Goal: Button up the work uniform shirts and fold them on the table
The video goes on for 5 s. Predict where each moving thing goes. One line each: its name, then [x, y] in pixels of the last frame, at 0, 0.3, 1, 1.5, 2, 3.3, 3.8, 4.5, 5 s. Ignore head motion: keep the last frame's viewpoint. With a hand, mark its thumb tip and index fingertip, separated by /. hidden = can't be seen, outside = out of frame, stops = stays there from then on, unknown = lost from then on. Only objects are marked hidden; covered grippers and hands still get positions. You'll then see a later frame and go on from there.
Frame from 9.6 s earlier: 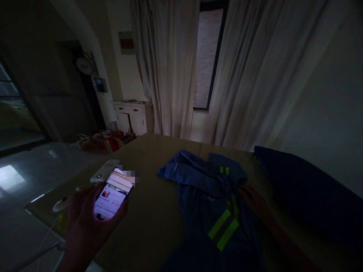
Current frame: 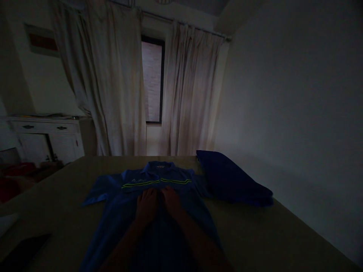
left hand: [155, 196]/[158, 191] [156, 195]/[161, 190] [154, 189]/[156, 190] [155, 189]/[156, 189] [155, 189]/[155, 189] [160, 194]/[160, 194] [156, 201]/[158, 199] [160, 201]/[161, 201] [161, 199]/[161, 197]
right hand: [163, 193]/[160, 195] [162, 190]/[161, 193] [159, 190]/[159, 192] [159, 189]/[158, 193] [158, 189]/[158, 194] [163, 197]/[162, 192] [162, 206]/[162, 204] [163, 205]/[162, 203] [163, 204]/[162, 205]

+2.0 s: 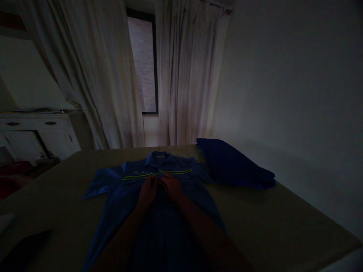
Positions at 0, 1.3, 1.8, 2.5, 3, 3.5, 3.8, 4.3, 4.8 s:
left hand: [156, 179]/[157, 180] [162, 184]/[162, 184] [159, 191]/[160, 189] [162, 191]/[164, 191] [163, 190]/[163, 187] [166, 200]/[161, 203] [170, 203]/[165, 212] [169, 201]/[163, 213] [168, 195]/[163, 207]
right hand: [160, 180]/[160, 185] [166, 187]/[164, 183] [165, 196]/[164, 194] [166, 195]/[165, 193] [166, 194]/[165, 195] [167, 217]/[169, 212] [171, 224]/[169, 223] [169, 220]/[169, 220] [169, 215]/[168, 215]

